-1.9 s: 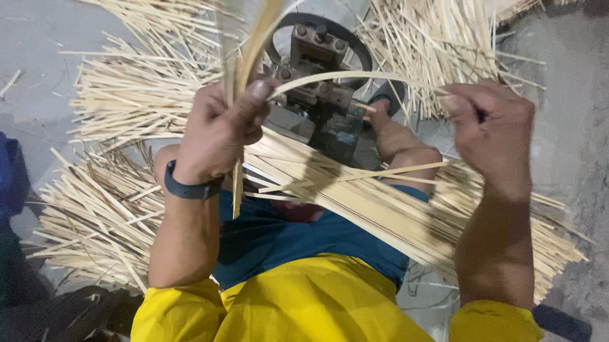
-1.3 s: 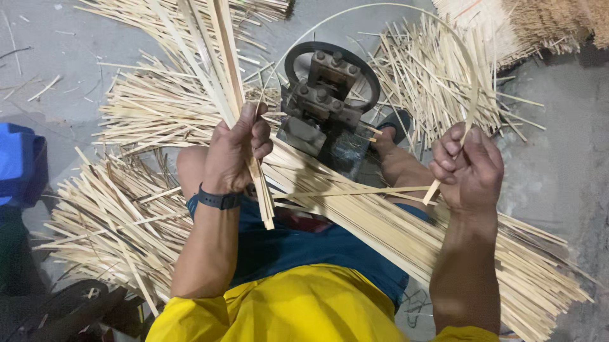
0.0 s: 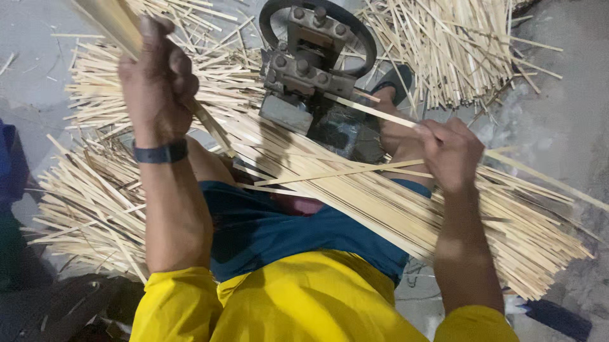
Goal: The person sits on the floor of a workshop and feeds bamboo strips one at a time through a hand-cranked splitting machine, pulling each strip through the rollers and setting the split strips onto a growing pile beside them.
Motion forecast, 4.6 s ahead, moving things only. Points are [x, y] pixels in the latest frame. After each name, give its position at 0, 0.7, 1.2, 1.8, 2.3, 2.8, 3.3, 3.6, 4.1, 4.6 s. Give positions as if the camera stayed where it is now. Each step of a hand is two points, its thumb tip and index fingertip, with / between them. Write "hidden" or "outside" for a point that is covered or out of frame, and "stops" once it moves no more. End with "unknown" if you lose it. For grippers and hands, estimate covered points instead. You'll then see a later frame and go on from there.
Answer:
bundle of split bamboo strips: [152, 57] [188, 81] [189, 83] [195, 78] [198, 80] [201, 78] [202, 79] [204, 80] [204, 78] [214, 71]
thin bamboo strip: hidden [404, 179] [423, 164] [390, 114] hidden hidden hidden hidden hidden hidden
thin bamboo strip: hidden hidden hidden hidden [428, 150] [369, 110] hidden hidden hidden hidden
thin bamboo strip: hidden hidden hidden hidden hidden hidden [389, 164] [399, 164] [437, 139] [335, 98]
left hand: [142, 24]/[170, 34] [183, 48]/[196, 54] [187, 50]/[199, 55] [202, 49]/[210, 58] [206, 50]/[212, 59] [213, 51]/[211, 64] [214, 52]/[211, 65] [215, 52]/[215, 67] [218, 47]/[216, 62] [225, 39]/[235, 52]
right hand: [421, 129]/[422, 122] [373, 171]/[378, 168] [419, 159]/[419, 165] [361, 142]/[365, 133] [418, 152]/[418, 146] [377, 128]/[384, 125] [363, 160]/[364, 156] [372, 160]/[374, 158] [430, 139]/[434, 133] [397, 125]/[403, 117]

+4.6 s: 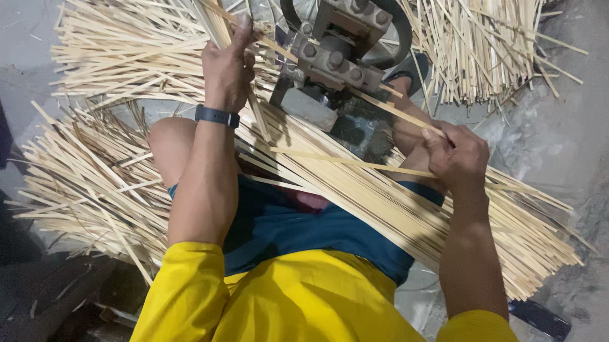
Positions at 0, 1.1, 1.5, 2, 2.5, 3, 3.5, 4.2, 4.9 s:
bundle of split bamboo strips: [228, 55] [209, 52] [208, 55] [210, 57] [213, 56] [217, 57] [233, 50] [212, 55] [230, 52]
thin bamboo strip: [414, 172] [428, 122] hidden hidden hidden hidden hidden hidden hidden
thin bamboo strip: hidden hidden hidden [401, 184] [477, 154] [368, 96] hidden hidden hidden
thin bamboo strip: hidden hidden hidden hidden hidden hidden [403, 182] [465, 146] [272, 43]
left hand: [245, 19]/[253, 34] [198, 12]/[215, 22] [202, 14]/[215, 25] [210, 17]/[220, 29] [214, 13]/[224, 30] [223, 14]/[228, 32] [245, 11]/[243, 29] [210, 8]/[224, 34] [237, 13]/[249, 22]
right hand: [425, 132]/[433, 123] [385, 152]/[392, 141] [385, 165]/[385, 163] [379, 174]/[383, 171] [461, 141]/[465, 154] [417, 120]/[420, 112] [386, 174]/[384, 172] [444, 134]/[444, 131] [390, 161]/[396, 155]

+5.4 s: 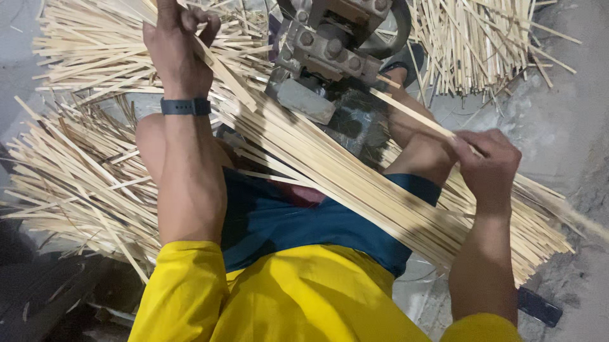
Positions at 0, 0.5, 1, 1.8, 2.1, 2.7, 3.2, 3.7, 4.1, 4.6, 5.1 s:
bundle of split bamboo strips: [181, 36] [194, 43] [197, 47] [200, 44] [201, 44] [200, 46] [204, 47] [211, 46] [215, 42] [224, 42] [209, 43]
thin bamboo strip: [481, 152] [398, 97] hidden hidden hidden hidden hidden hidden hidden hidden hidden
thin bamboo strip: hidden hidden [403, 169] [476, 137] [407, 106] hidden hidden hidden hidden hidden hidden
thin bamboo strip: hidden hidden hidden hidden hidden [477, 142] [385, 99] hidden hidden hidden hidden
thin bamboo strip: hidden hidden hidden hidden hidden hidden hidden [464, 122] [363, 86] [273, 14] hidden
left hand: outside/[178, 12] outside/[196, 15] outside/[197, 25] outside/[201, 22] outside/[202, 27] outside/[201, 23] outside/[213, 21] [224, 1]/[228, 13] outside/[236, 13] [235, 2]/[245, 10] [214, 1]/[222, 19]
right hand: [451, 138]/[454, 136] [365, 151]/[371, 144] [380, 161]/[385, 157] [434, 122]/[439, 114] [374, 129]/[380, 116] [473, 141]/[477, 142] [403, 127]/[411, 113] [433, 119]/[449, 110] [412, 131]/[425, 116] [385, 160]/[383, 159] [388, 166]/[394, 165]

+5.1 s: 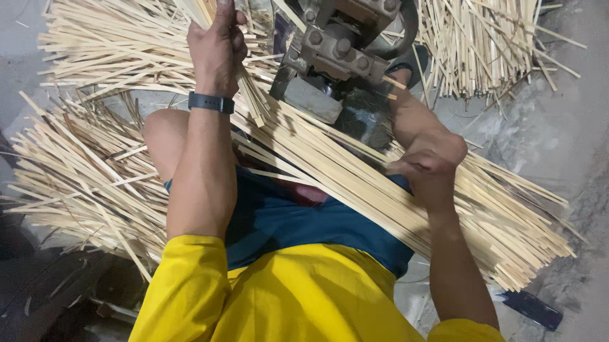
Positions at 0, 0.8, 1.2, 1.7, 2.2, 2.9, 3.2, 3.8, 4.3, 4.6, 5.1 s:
bundle of split bamboo strips: [217, 40] [211, 39] [213, 39] [190, 21] [142, 25] [165, 25] [181, 39] [194, 36] [178, 34] [168, 38] [183, 34]
thin bamboo strip: [409, 171] [481, 140] [387, 92] hidden hidden hidden hidden hidden hidden hidden hidden
thin bamboo strip: hidden hidden hidden [472, 153] [414, 107] hidden hidden hidden hidden hidden hidden
thin bamboo strip: hidden hidden hidden hidden hidden [423, 163] [478, 166] [476, 134] hidden hidden hidden
thin bamboo strip: hidden hidden hidden hidden hidden hidden hidden hidden hidden [399, 165] [446, 154]
left hand: outside/[230, 16] outside/[222, 15] outside/[224, 2] outside outside outside/[169, 5] outside/[180, 19] outside/[211, 8] outside/[184, 7] outside/[170, 2] outside/[186, 7]
right hand: [393, 165]/[398, 165] [465, 137]/[474, 133] [391, 149]/[395, 142] [469, 152]/[470, 154] [406, 125]/[410, 115] [419, 163]/[420, 159] [485, 164]/[484, 164] [434, 114]/[436, 114] [376, 161]/[377, 157] [388, 159]/[389, 155] [450, 152]/[448, 156]

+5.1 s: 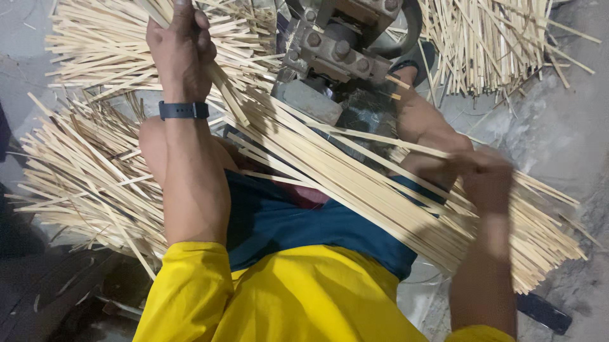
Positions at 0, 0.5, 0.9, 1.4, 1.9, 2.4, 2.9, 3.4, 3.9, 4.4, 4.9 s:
bundle of split bamboo strips: [183, 38] [203, 44] [205, 45] [206, 46] [239, 83] [166, 129] [82, 167] [150, 223] hidden hidden hidden
thin bamboo strip: [452, 157] [406, 106] [370, 80] hidden hidden hidden hidden hidden hidden hidden hidden
thin bamboo strip: hidden hidden [407, 159] [489, 153] [423, 148] [204, 106] hidden hidden hidden hidden hidden
thin bamboo strip: hidden hidden hidden hidden hidden hidden hidden hidden [423, 176] [495, 163] [382, 72]
left hand: outside/[186, 11] outside/[213, 19] [215, 0]/[215, 14] [215, 2]/[216, 11] [284, 88]/[283, 85] [190, 117]/[215, 113] [86, 155]/[103, 149] [180, 214]/[158, 231] [144, 121]/[79, 110] [265, 62]/[241, 35] [182, 94]/[195, 88]
right hand: [456, 155]/[454, 159] [419, 129]/[422, 121] [391, 156]/[392, 159] [489, 153]/[492, 151] [438, 143]/[443, 147] [380, 113]/[394, 94] [383, 164]/[388, 157] [393, 159]/[396, 152] [419, 169]/[426, 171] [515, 168]/[517, 167] [527, 142]/[512, 141]

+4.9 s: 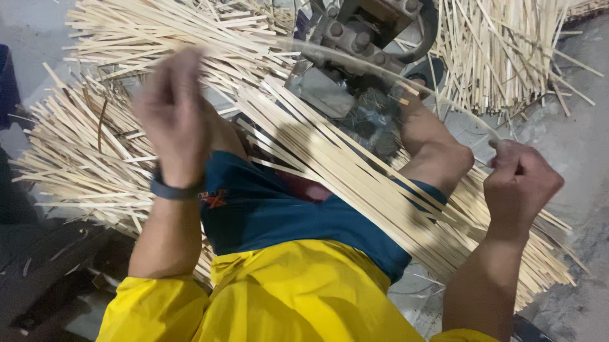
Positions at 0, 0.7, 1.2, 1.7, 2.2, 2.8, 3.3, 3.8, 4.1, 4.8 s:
thin bamboo strip: [381, 72] [168, 15] [224, 12] [225, 18] [234, 12] [230, 19] stops
thin bamboo strip: hidden [472, 175] [476, 136] [268, 22] hidden hidden hidden hidden hidden hidden
thin bamboo strip: hidden hidden hidden [408, 168] [490, 154] [376, 87] hidden hidden hidden hidden
thin bamboo strip: hidden hidden hidden hidden hidden [397, 171] [482, 154] [382, 84] hidden hidden
thin bamboo strip: hidden hidden hidden hidden hidden hidden hidden hidden [413, 169] [464, 144]
left hand: [192, 59]/[204, 57] [161, 8]/[180, 5] outside/[236, 9] [238, 9]/[238, 24] [248, 10]/[250, 23] [248, 13]/[252, 19] stops
right hand: [507, 148]/[495, 146] [467, 170]/[471, 173] [418, 126]/[424, 116] [404, 167]/[402, 163] [495, 147]/[493, 157] [379, 160]/[380, 160] [479, 145]/[479, 154] [360, 166]/[369, 159] [395, 161]/[394, 160] [445, 129]/[443, 128]

